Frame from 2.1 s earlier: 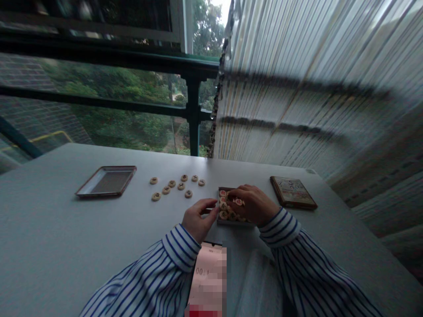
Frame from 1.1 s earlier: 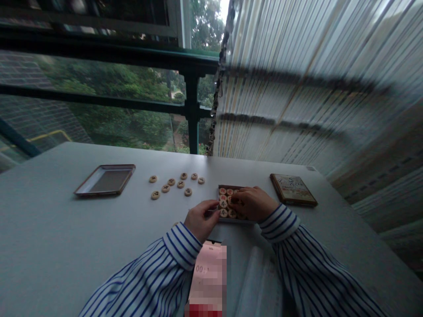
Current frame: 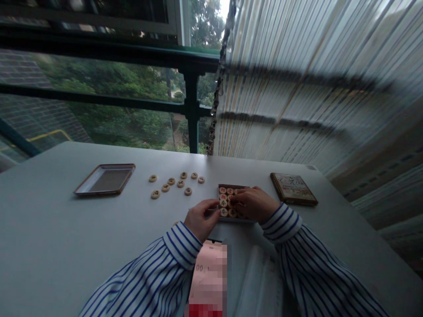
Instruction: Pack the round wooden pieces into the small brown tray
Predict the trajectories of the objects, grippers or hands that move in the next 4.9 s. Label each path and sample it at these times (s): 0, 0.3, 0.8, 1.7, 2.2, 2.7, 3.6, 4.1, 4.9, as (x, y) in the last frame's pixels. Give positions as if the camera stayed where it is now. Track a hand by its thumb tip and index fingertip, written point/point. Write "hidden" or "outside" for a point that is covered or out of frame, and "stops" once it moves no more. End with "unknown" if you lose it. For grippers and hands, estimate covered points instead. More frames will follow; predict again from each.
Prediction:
round wooden chess piece: (201, 180) (201, 180) (201, 180) hidden hidden (202, 177) (221, 178) (224, 178) (228, 180)
left hand: (220, 211)/(221, 203) (220, 211)/(221, 203) (212, 203)/(213, 195) (204, 177)/(206, 171) (203, 180)/(208, 175) (204, 178)/(208, 173) (222, 181)/(227, 171) (225, 183)/(231, 169) (232, 187)/(235, 172)
right hand: (235, 206)/(230, 203) (235, 206)/(230, 203) (239, 195)/(235, 194) (226, 180)/(222, 177) (226, 184)/(222, 180) (230, 183)/(226, 178) (239, 187)/(235, 176) (235, 186)/(232, 170) (234, 180)/(229, 179)

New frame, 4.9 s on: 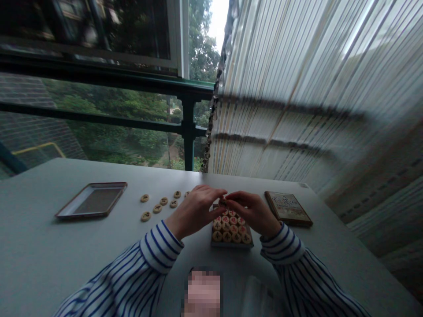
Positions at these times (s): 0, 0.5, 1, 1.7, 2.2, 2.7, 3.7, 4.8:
round wooden chess piece: (222, 202) (223, 201) (225, 199) (226, 199) (225, 202) (226, 201) (227, 205) (236, 223)
left hand: (226, 210)/(228, 194) (223, 199)/(224, 197) (226, 199)/(225, 198) (226, 196)/(227, 196) (224, 197)/(226, 197) (226, 197)/(225, 197) (226, 203)/(226, 200) (216, 216)/(220, 209)
right hand: (227, 203)/(223, 201) (229, 204)/(225, 202) (229, 207)/(225, 194) (229, 208)/(227, 194) (228, 211)/(223, 198) (227, 209)/(226, 197) (228, 213)/(225, 205) (236, 228)/(237, 224)

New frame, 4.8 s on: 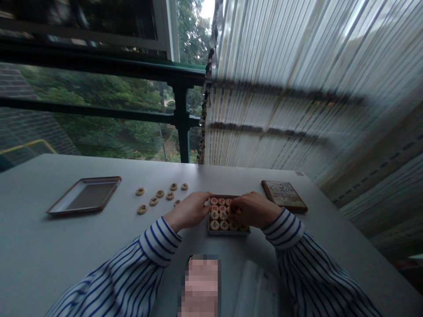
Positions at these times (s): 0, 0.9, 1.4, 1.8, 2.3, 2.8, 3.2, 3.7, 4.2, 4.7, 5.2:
left hand: (213, 206)/(217, 199) (212, 206)/(216, 199) (212, 207)/(216, 199) (212, 207)/(215, 198) (208, 201)/(211, 192) (202, 185)/(203, 182) (193, 178)/(194, 177) (176, 175)/(176, 174) (142, 193)/(145, 189) (153, 204)/(153, 193) (157, 204)/(157, 195)
right hand: (233, 216)/(234, 213) (236, 216)/(234, 215) (236, 217)/(235, 218) (237, 216)/(234, 217) (238, 206)/(235, 207) (238, 193)/(236, 194) (236, 193)/(232, 190) (232, 194)/(227, 188) (226, 195)/(221, 189) (190, 195)/(186, 191) (172, 207)/(170, 205)

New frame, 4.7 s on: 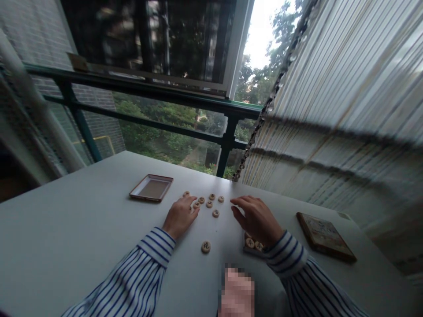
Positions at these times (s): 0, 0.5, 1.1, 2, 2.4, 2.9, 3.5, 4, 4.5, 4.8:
round wooden chess piece: (196, 204) (196, 204) (197, 204) (201, 203) (208, 206) (223, 214) (249, 224) (252, 233) stops
left hand: (197, 208)/(198, 199) (199, 208)/(200, 201) (198, 207)/(200, 201) (203, 207)/(204, 200) (208, 211)/(210, 203) (224, 219)/(225, 210) (249, 232)/(251, 220) (249, 243)/(252, 229) stops
right hand: (234, 208)/(230, 204) (215, 214)/(212, 212) (215, 219)/(211, 217) (218, 214)/(214, 213) (236, 212)/(232, 207) (255, 221)/(250, 216) (270, 223)/(264, 219) (260, 231)/(254, 230) (256, 237)/(251, 235) (257, 238)/(250, 235)

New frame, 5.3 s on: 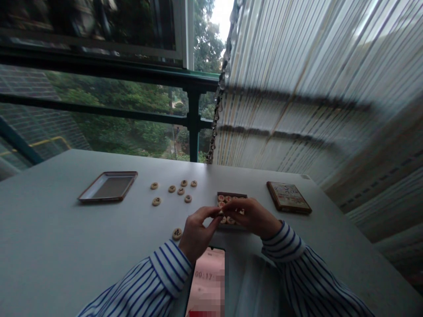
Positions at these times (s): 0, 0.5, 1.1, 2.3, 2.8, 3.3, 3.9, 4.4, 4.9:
round wooden chess piece: (221, 212) (220, 211) (222, 211) (242, 205) (246, 208) stops
right hand: (226, 213)/(221, 212) (225, 215)/(220, 212) (227, 212)/(220, 209) (243, 209)/(239, 203) (247, 212)/(246, 209) stops

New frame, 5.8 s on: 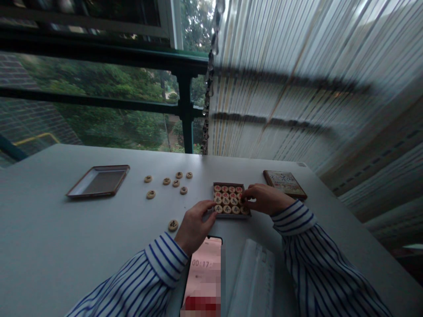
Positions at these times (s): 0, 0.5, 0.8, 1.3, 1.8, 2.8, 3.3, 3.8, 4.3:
left hand: (215, 213)/(219, 204) (216, 212)/(219, 203) (216, 212)/(219, 203) (214, 212)/(218, 203) (212, 209)/(214, 201) (180, 190)/(181, 189) (146, 178)/(147, 172) (148, 180)/(148, 172) (149, 180)/(150, 173)
right hand: (246, 203)/(242, 203) (246, 203)/(242, 202) (245, 203)/(242, 200) (246, 199)/(245, 199) (249, 191)/(246, 192) (237, 188)/(232, 188) (192, 178)/(189, 177) (164, 181)/(162, 179) (166, 182)/(162, 181)

